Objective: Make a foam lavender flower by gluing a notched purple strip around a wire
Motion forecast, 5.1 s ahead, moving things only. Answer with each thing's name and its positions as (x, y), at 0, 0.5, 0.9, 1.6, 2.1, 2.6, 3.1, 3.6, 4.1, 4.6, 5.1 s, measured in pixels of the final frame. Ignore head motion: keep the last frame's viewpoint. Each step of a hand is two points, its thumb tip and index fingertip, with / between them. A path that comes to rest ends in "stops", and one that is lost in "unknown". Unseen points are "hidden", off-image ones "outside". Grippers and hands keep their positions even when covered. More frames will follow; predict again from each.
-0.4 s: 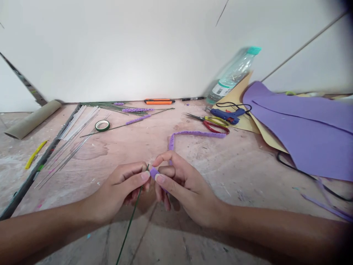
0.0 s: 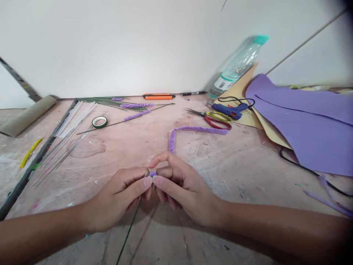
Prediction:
green floral wire: (133, 219) (130, 219) (129, 228) (132, 225) (125, 222) (125, 220) (128, 213) stops
left hand: (154, 178)/(144, 201) (153, 180)/(142, 204) (156, 192)/(138, 208) (156, 188)/(143, 211) (151, 184)/(139, 206) (148, 180)/(140, 204) (156, 182)/(145, 188) (159, 189)/(146, 192) (158, 189)/(146, 195) (155, 182)/(145, 189) (159, 187)/(145, 193)
right hand: (152, 175)/(151, 171) (153, 186)/(156, 195) (157, 185)/(163, 190) (154, 187)/(157, 193) (152, 186)/(156, 196) (155, 185)/(158, 195) (153, 186)/(156, 195) (155, 188)/(157, 195) (154, 192)/(156, 204) (155, 188)/(156, 194) (153, 188)/(158, 195)

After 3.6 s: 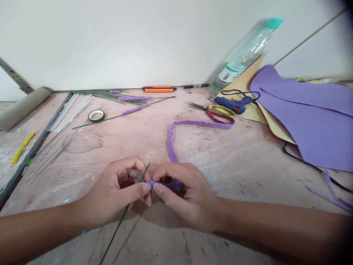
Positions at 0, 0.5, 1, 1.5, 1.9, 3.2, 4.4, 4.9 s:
green floral wire: (125, 213) (125, 215) (121, 213) (122, 214) (121, 212) (84, 187) (106, 193) (104, 195)
notched purple foam strip: (172, 133) (171, 134) (171, 135) (171, 135) (171, 135) (175, 174) (159, 238) (172, 247)
left hand: (158, 186)/(144, 189) (157, 186)/(144, 192) (153, 179)/(143, 186) (158, 184)/(144, 190) (153, 181)/(144, 186) (128, 133)/(119, 137) (141, 147)/(134, 154) (128, 153)/(133, 136)
right hand: (154, 185)/(156, 193) (152, 189)/(155, 202) (154, 185)/(155, 191) (152, 185)/(157, 193) (155, 186)/(158, 191) (209, 125)/(205, 131) (222, 100)/(223, 103) (242, 97)/(230, 98)

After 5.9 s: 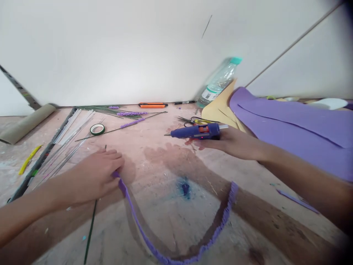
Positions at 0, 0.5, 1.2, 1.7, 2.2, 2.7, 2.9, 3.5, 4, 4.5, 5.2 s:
notched purple foam strip: (174, 262) (185, 264) (222, 227) (205, 219) (208, 217) (199, 208) stops
blue hot glue gun: (199, 132) (205, 120) (170, 134) (155, 143) (188, 141) (176, 170) (178, 173) (172, 175) stops
left hand: (117, 175)/(118, 178) (141, 240)/(155, 230) outside/(197, 214) (150, 237)/(150, 201) (152, 235)/(156, 196) (146, 223)/(147, 200) (137, 210)/(141, 196) (131, 201)/(139, 188) stops
right hand: (190, 141)/(188, 139) (194, 129)/(199, 131) (165, 143)/(168, 145) (159, 148)/(157, 144) (184, 147)/(185, 143) (174, 174)/(171, 171) (174, 176)/(173, 175) (166, 177)/(171, 180) (168, 176)/(173, 180) (169, 176)/(175, 180) (171, 176)/(177, 180)

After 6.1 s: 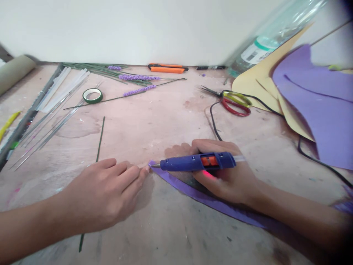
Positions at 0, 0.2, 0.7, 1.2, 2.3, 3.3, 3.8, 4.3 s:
blue hot glue gun: (199, 162) (199, 162) (201, 163) (202, 164) (203, 162) (191, 161) (192, 160) (221, 122)
left hand: (136, 187)/(145, 172) (135, 186)/(145, 173) (137, 186)/(145, 172) (136, 185)/(145, 171) (134, 184)/(145, 171) (132, 181)/(141, 175) stops
right hand: (193, 164)/(202, 169) (193, 164)/(203, 169) (196, 166)/(204, 170) (197, 166)/(205, 170) (200, 167)/(209, 171) (191, 168)/(207, 169) (190, 165)/(204, 167) (224, 132)/(224, 128)

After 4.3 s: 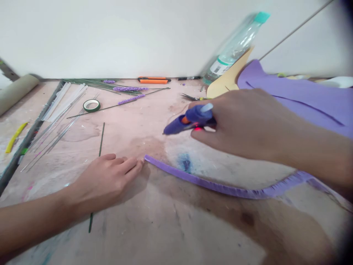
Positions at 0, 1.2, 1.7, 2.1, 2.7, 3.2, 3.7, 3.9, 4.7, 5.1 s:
green floral wire: (100, 155) (93, 185) (123, 182) (154, 167) (146, 156) (148, 157) (150, 159) (150, 158) (125, 176) (149, 162)
notched purple foam strip: (229, 191) (221, 183) (222, 180) (188, 171) (190, 179) (197, 183) (195, 181) (219, 185) (209, 194) (208, 193)
blue hot glue gun: (190, 119) (185, 110) stops
left hand: (129, 171)/(142, 162) (111, 135)/(105, 144) (143, 136)/(144, 146) (156, 164)/(155, 202) (149, 159)/(140, 186) (153, 158)/(148, 179) (153, 157)/(152, 176) (152, 157)/(152, 174) (149, 163)/(153, 175) (142, 165)/(141, 177)
right hand: (195, 127)/(195, 124) (155, 153)/(159, 154) (158, 139)/(153, 133) (158, 145)/(160, 148) (161, 153)/(151, 154) (164, 154)/(155, 154) (166, 150)/(155, 149) (166, 138)/(154, 138) (159, 163)/(158, 156) (160, 159)/(159, 160)

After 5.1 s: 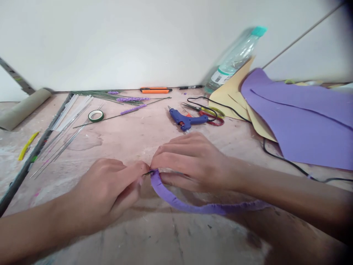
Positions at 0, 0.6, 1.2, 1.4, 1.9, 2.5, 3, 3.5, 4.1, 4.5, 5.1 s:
green floral wire: (146, 174) (147, 182) (116, 203) (115, 203) (101, 208) (85, 214) (74, 220) (70, 228) (66, 238) (71, 226) (86, 234)
notched purple foam strip: (205, 209) (203, 211) (199, 210) (198, 210) (205, 207) (200, 209) (191, 214) (198, 213) (178, 216) (194, 218) hidden
left hand: (139, 178)/(138, 189) (146, 181)/(143, 194) (149, 179)/(144, 187) (150, 179)/(143, 188) (146, 178)/(143, 180) (151, 184)/(147, 190) (151, 188)/(144, 189) (142, 183)/(143, 193) (143, 186)/(141, 195) (142, 189)/(148, 192) (145, 180)/(147, 193)
right hand: (155, 172)/(154, 173) (160, 175)/(157, 179) (158, 171)/(158, 181) (158, 169)/(161, 182) (158, 175)/(153, 174) (155, 173)/(158, 182) (157, 174)/(160, 180) (152, 174)/(158, 181) (149, 178)/(153, 179) (146, 177)/(155, 182) (155, 202)/(164, 197)

